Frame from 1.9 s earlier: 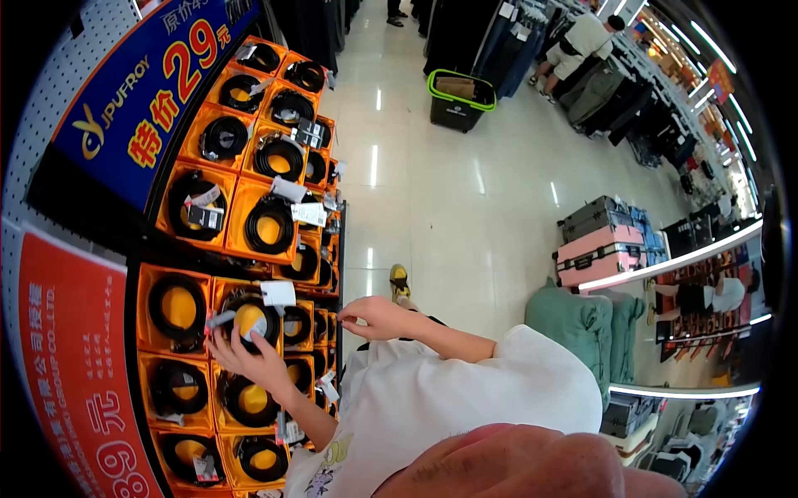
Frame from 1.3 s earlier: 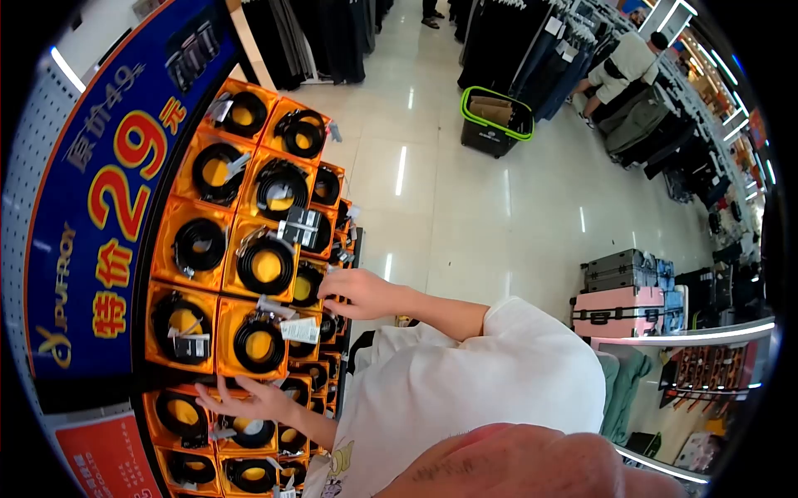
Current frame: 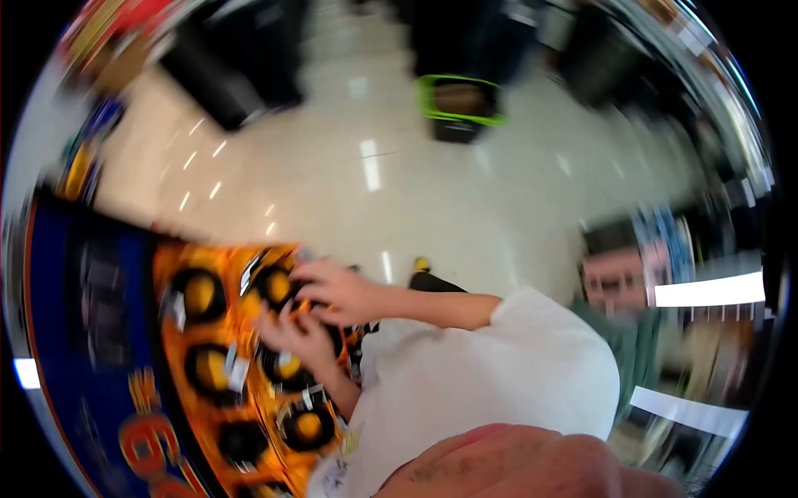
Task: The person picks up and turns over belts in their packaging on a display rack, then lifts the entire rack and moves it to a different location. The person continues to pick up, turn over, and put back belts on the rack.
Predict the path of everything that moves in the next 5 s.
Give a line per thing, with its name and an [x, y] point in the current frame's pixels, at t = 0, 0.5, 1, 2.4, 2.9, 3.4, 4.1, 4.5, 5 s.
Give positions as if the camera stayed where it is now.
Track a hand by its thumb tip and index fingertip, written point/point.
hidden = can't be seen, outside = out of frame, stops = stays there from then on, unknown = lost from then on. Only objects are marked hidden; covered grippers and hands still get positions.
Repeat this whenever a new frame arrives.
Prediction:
left hand: [299, 310]/[288, 305] [275, 287]/[256, 288] [290, 161]/[275, 156] [174, 204]/[167, 208] [145, 230]/[135, 245] [145, 237]/[139, 253] [141, 241]/[137, 249] [126, 236]/[123, 242] [113, 230]/[111, 234]
right hand: [317, 313]/[304, 299] [311, 286]/[284, 281] [332, 171]/[325, 167] [205, 171]/[204, 174] [176, 143]/[176, 146] [157, 173]/[159, 176] [108, 269]/[104, 276] [104, 263]/[103, 271] [103, 262]/[101, 266]

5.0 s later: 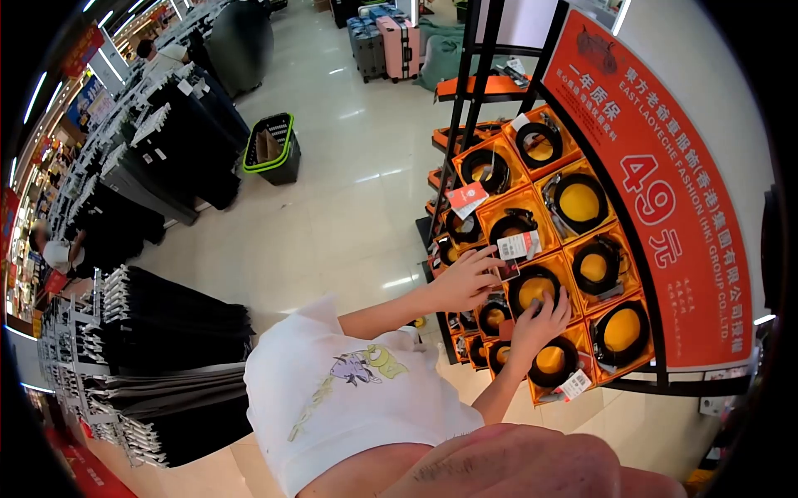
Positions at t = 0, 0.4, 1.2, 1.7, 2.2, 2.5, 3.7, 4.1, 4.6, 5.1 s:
left hand: [487, 292]/[495, 286] [457, 307]/[464, 301] [439, 276]/[446, 272] [405, 272]/[410, 267] [401, 285]/[403, 280] [419, 331]/[421, 327] [402, 342]/[404, 338] [394, 279]/[397, 273] [326, 154]/[328, 151] [395, 78]/[400, 74]
right hand: [540, 303]/[547, 294] [535, 302]/[541, 295] [540, 296]/[556, 285] [541, 296]/[557, 286] [554, 291]/[563, 282] [550, 291]/[562, 282] [552, 300]/[560, 293] [402, 245]/[403, 237] [358, 117]/[360, 109] [407, 52]/[413, 46]

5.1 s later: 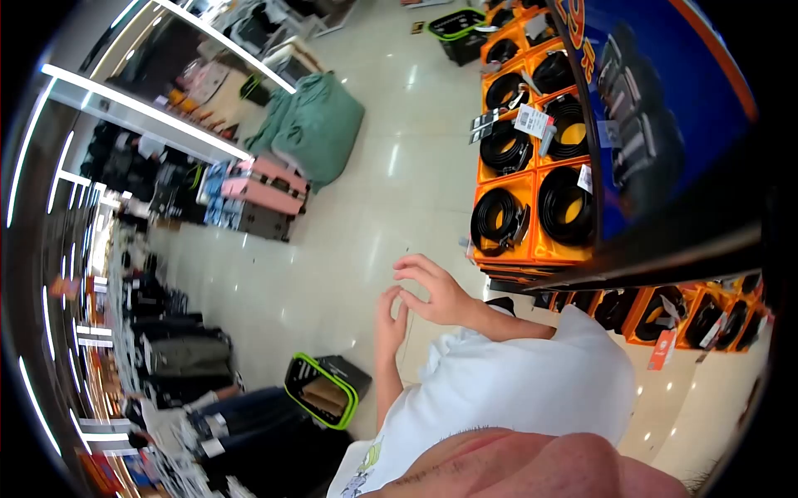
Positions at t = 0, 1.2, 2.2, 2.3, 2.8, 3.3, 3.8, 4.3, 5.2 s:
left hand: [404, 304]/[399, 291] [484, 15]/[488, 0] outside outside outside outside outside [408, 45]/[414, 49] [489, 68]/[500, 70]
right hand: [403, 295]/[396, 278] [455, 70]/[460, 69] outside outside outside outside [441, 25]/[449, 31] [397, 67]/[395, 75] [423, 96]/[422, 107]

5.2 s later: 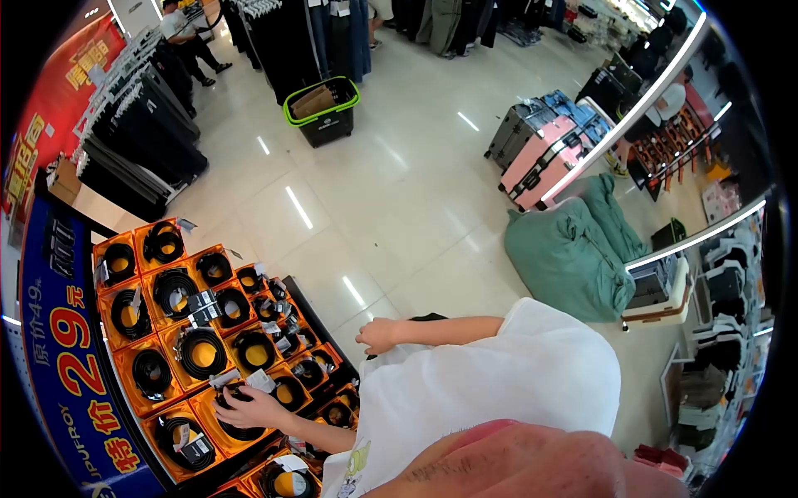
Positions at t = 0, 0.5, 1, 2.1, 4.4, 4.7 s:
left hand: [235, 389]/[224, 390] [233, 390]/[223, 394] [225, 385]/[214, 386] [675, 287]/[708, 255] unknown
right hand: [368, 354]/[364, 342] [336, 335]/[330, 327] [253, 297]/[247, 297] outside unknown

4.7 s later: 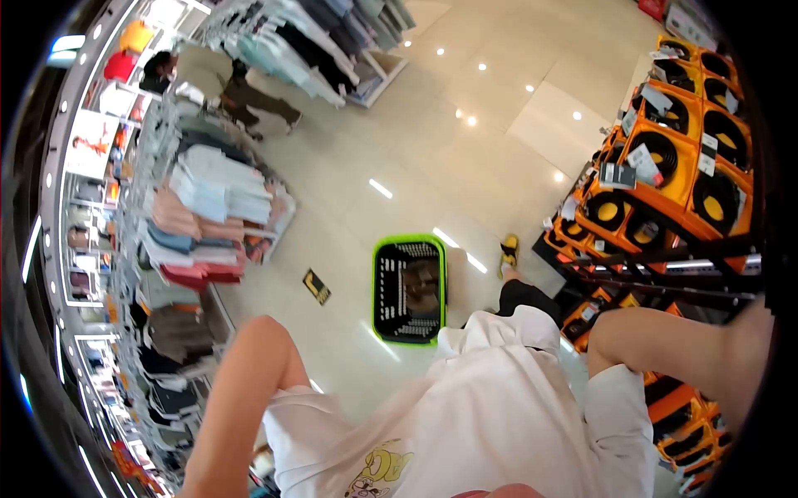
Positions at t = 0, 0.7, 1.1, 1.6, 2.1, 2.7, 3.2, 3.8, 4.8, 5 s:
coiled black belt with white tag: [718, 203] [718, 203] [718, 203] [675, 90] [680, 96] [672, 109] [666, 135] stops
coiled black belt with red and white tag: [673, 52] [673, 52] [673, 52] [673, 52] [673, 52] [679, 69] stops

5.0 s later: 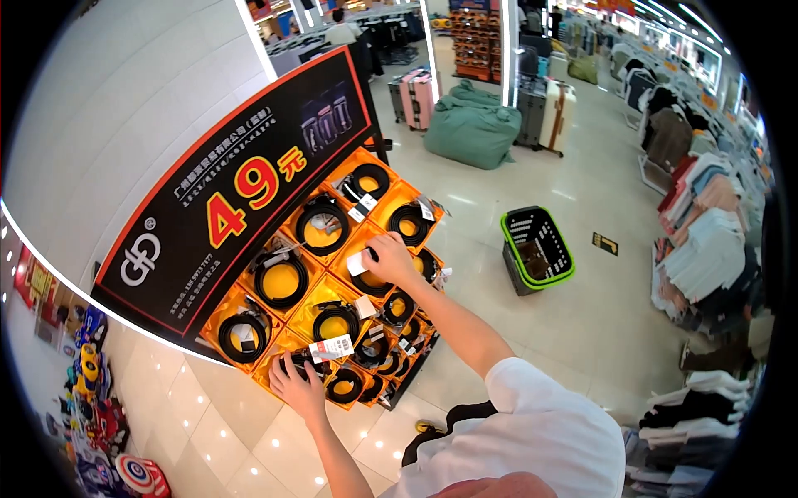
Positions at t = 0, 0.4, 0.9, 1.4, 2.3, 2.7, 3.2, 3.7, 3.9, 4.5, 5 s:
coiled black belt with white tag: [372, 270] [372, 269] [373, 272] [375, 267] [401, 243] [387, 263] [373, 271] stops
left hand: [304, 365]/[286, 354] [305, 363]/[287, 354] [304, 364]/[286, 355] [305, 365]/[285, 357] [300, 368]/[282, 364] [303, 375]/[282, 365] [297, 368]/[283, 355] [303, 370]/[285, 356] [303, 367]/[287, 353] [282, 395]/[263, 390] [291, 390]/[294, 384]
right hand: [365, 252]/[368, 247] [365, 252]/[368, 247] [364, 254]/[367, 247] [365, 254]/[368, 244] [362, 251]/[365, 239] [368, 256]/[369, 243] [367, 256]/[368, 246] [365, 256]/[367, 246] [363, 258]/[365, 247] [384, 260]/[389, 243] [405, 272]/[399, 273]

